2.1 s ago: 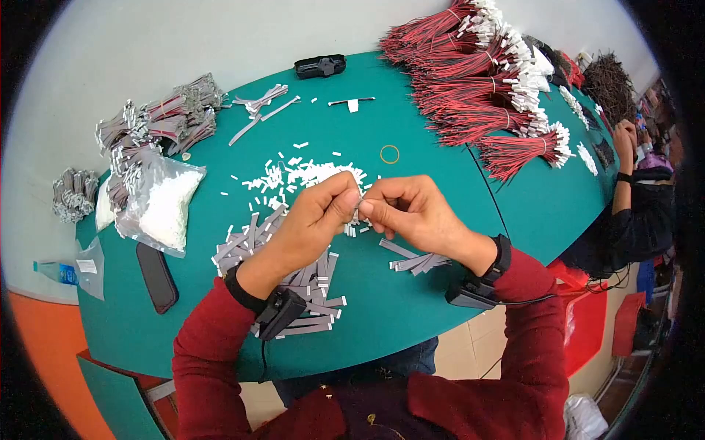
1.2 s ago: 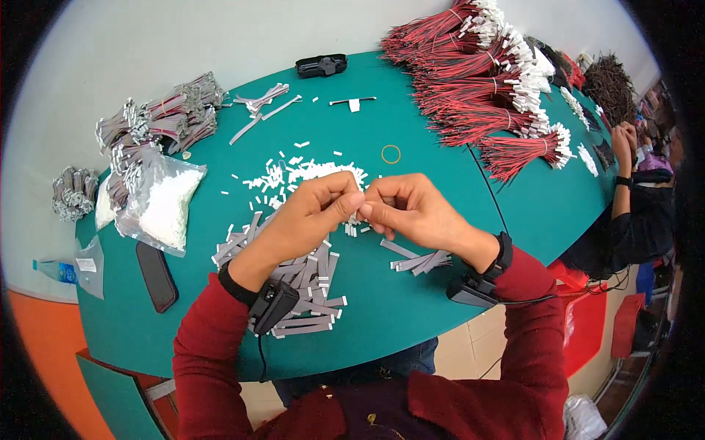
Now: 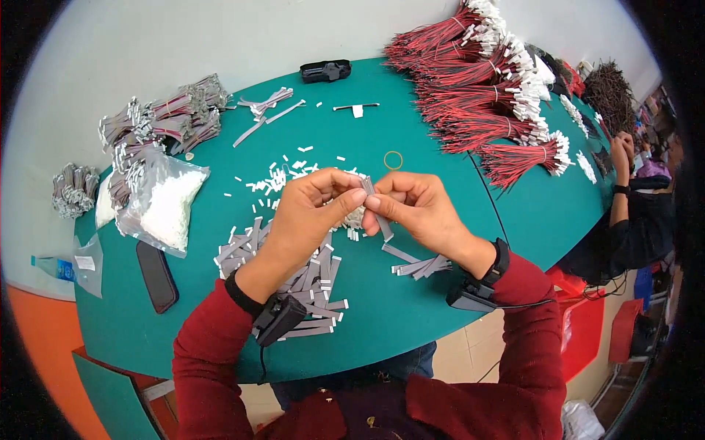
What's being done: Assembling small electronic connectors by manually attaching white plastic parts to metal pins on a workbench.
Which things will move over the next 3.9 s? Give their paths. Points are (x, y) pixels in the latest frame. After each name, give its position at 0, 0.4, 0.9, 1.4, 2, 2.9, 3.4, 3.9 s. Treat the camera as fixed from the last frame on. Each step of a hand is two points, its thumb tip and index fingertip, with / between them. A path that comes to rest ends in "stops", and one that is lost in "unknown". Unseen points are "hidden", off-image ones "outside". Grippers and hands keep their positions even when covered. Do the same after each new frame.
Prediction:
left hand: (361, 192)/(362, 188) (357, 191)/(360, 193) (360, 196)/(363, 189) (361, 198)/(364, 190) (351, 189)/(360, 191) (356, 196)/(358, 196) (334, 221)/(329, 213) (336, 220)/(330, 214)

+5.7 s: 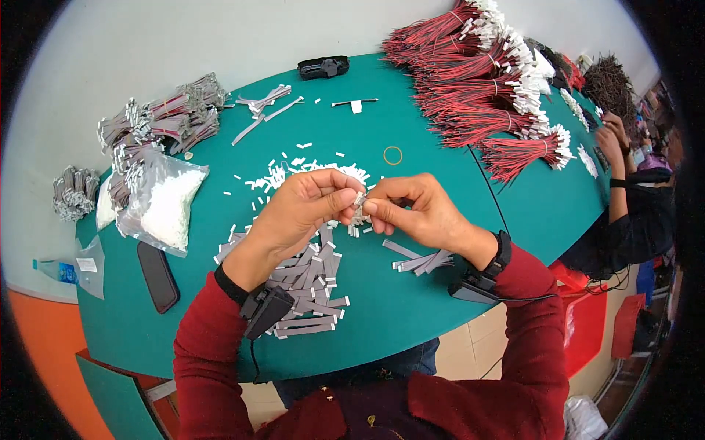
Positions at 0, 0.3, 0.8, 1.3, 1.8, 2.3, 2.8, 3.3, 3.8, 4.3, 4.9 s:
left hand: (353, 193)/(360, 192) (354, 194)/(360, 193) (354, 197)/(361, 196) (355, 200)/(363, 199) (357, 198)/(361, 195) (360, 199)/(363, 197) (360, 198)/(364, 195) (363, 197)/(364, 191) (361, 197)/(364, 189) (361, 193)/(350, 216) (363, 197)/(352, 217)

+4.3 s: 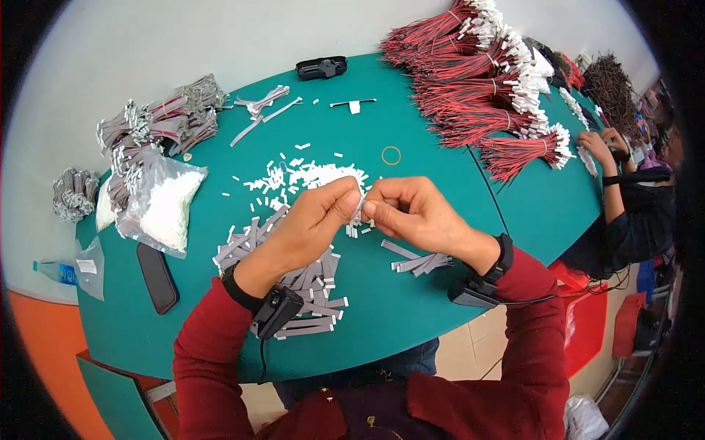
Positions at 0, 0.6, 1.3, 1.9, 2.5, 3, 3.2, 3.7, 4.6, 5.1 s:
short gray ribbon cable: (372, 206) (373, 207) (280, 234) hidden hidden hidden hidden hidden hidden hidden
short gray ribbon cable: hidden hidden (399, 197) (394, 171) (385, 211) (366, 203) (368, 205) (367, 202) (369, 208) (370, 213)
left hand: (358, 193)/(348, 216) (361, 197)/(350, 217) (258, 224)/(243, 248) (353, 213)/(343, 202) (360, 200)/(362, 191) (358, 201)/(361, 193) (356, 197)/(359, 191) (356, 195)/(356, 196) (355, 191)/(357, 186) (355, 188)/(357, 185)
right hand: (366, 207)/(373, 222) (363, 205)/(370, 222) (404, 191)/(404, 186) (404, 181)/(410, 178) (377, 200)/(373, 205) (370, 200)/(366, 208) (368, 205)/(364, 212) (369, 202)/(364, 209) (368, 198)/(360, 208) (363, 200)/(359, 211)

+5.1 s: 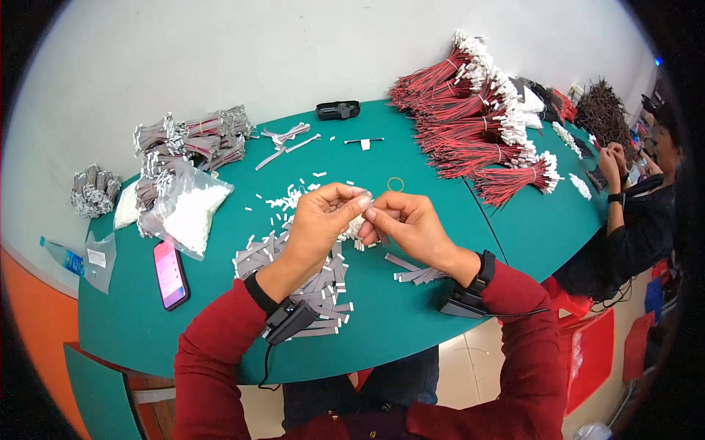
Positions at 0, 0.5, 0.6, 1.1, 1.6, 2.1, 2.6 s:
short gray ribbon cable: (377, 221) (379, 222) (382, 220) (382, 220) (389, 208) stops
left hand: (365, 199)/(367, 198) (363, 197)/(367, 200) (361, 195)/(367, 201) (365, 201)/(368, 204) (346, 218)/(343, 216) (339, 238)/(336, 234) (358, 221)/(358, 216)
right hand: (371, 211)/(367, 221) (371, 208)/(366, 218) (374, 206)/(369, 217) (373, 206)/(370, 221) (382, 196)/(378, 209) (379, 204)/(375, 216) (381, 204)/(376, 215)

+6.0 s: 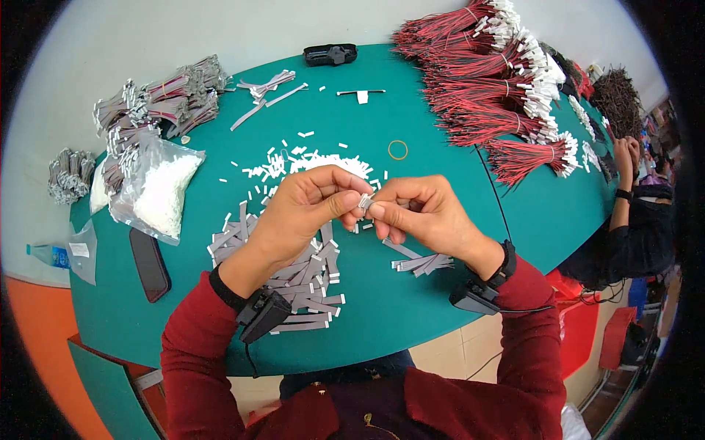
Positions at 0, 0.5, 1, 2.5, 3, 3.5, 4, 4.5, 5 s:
short gray ribbon cable: (390, 205) (391, 204) (390, 206) (382, 215) (380, 209) (387, 177) (384, 214) (383, 213) (379, 211)
small white plastic connector: hidden (363, 202) (368, 206) (364, 214) (364, 208) (413, 152) (397, 243) (399, 239) hidden
right hand: (376, 207)/(375, 221) (376, 206)/(372, 220) (375, 210)/(382, 225) (370, 218)/(373, 237) (368, 215)/(372, 232) (402, 160)/(399, 171) (377, 197)/(372, 208) (373, 199)/(369, 210) (371, 205)/(366, 218)

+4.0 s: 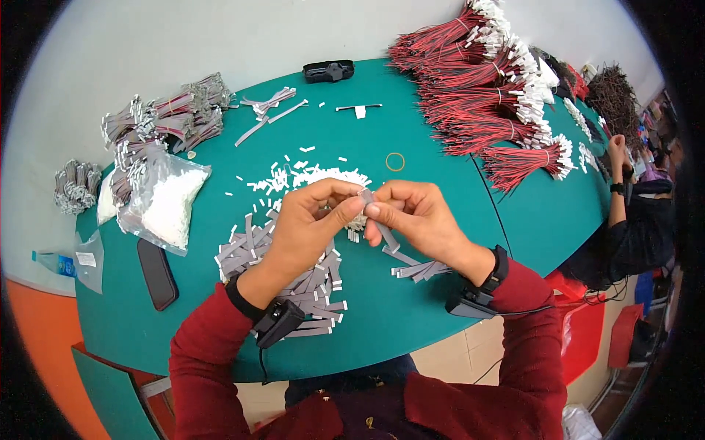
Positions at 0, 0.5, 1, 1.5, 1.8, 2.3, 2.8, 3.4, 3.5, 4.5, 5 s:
short gray ribbon cable: (381, 222) (380, 222) (376, 220) (391, 200) (390, 201) (390, 202) (389, 201) (386, 204) (386, 204) (389, 212) (389, 213)
small white plastic connector: hidden hidden hidden hidden hidden hidden (338, 208) (363, 210) stops
left hand: (362, 203)/(364, 199) (357, 207)/(362, 198) (359, 209)/(363, 202) (339, 207)/(333, 202) (339, 223)/(332, 213) (336, 217)/(331, 210) (338, 213)/(333, 208) (359, 212)/(362, 205) (358, 212)/(362, 203) (350, 210)/(359, 200) (350, 210)/(362, 202)
right hand: (374, 206)/(370, 217) (371, 209)/(367, 219) (368, 214)/(365, 227) (380, 192)/(374, 203) (379, 194)/(373, 206) (377, 197)/(373, 209) (378, 196)/(372, 208) (380, 202)/(370, 213) (381, 201)/(370, 212) (373, 220)/(369, 230) (374, 221)/(370, 230)

